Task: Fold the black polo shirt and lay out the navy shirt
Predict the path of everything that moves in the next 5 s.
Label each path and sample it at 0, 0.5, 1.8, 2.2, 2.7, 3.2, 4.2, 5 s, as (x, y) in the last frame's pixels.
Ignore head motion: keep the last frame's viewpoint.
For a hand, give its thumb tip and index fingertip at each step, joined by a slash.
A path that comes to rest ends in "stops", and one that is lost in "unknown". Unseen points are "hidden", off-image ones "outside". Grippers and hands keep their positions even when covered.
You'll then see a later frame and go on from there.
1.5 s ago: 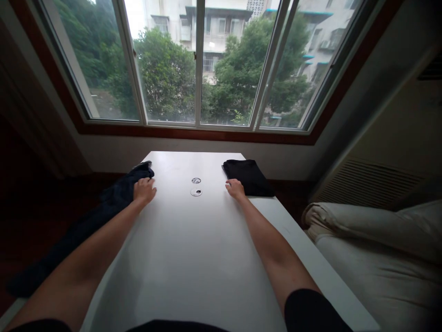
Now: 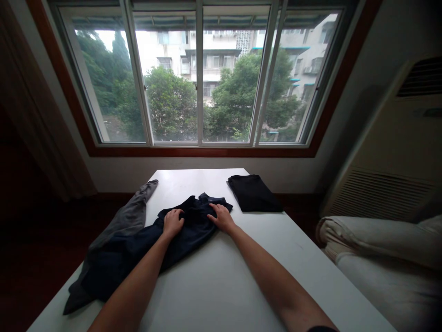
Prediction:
navy polo shirt: (153, 242) (153, 244) (190, 225) (191, 227) (189, 231) (191, 235) (203, 267) (203, 269)
left hand: (181, 219)/(182, 213) (189, 219)/(196, 220) (144, 210)/(146, 210) (172, 214)/(175, 213) (183, 225)/(184, 219) unknown
right hand: (209, 215)/(209, 204) (205, 217)/(203, 217) (251, 199)/(250, 200) (218, 203)/(215, 202) (199, 221)/(198, 208) (206, 211)/(203, 210) (218, 208)/(218, 208) (230, 202)/(231, 205)

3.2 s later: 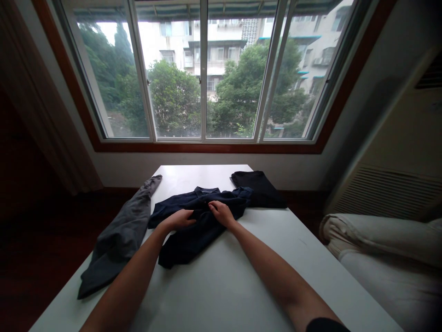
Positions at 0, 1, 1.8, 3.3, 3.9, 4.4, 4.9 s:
navy polo shirt: (195, 229) (208, 259) (208, 261) (206, 262) stops
right hand: (210, 206)/(207, 205) (222, 203)/(222, 203) (234, 197)/(235, 200) (229, 199)/(229, 198) (225, 209)/(228, 206) (227, 209)/(228, 207) (224, 207)/(226, 209)

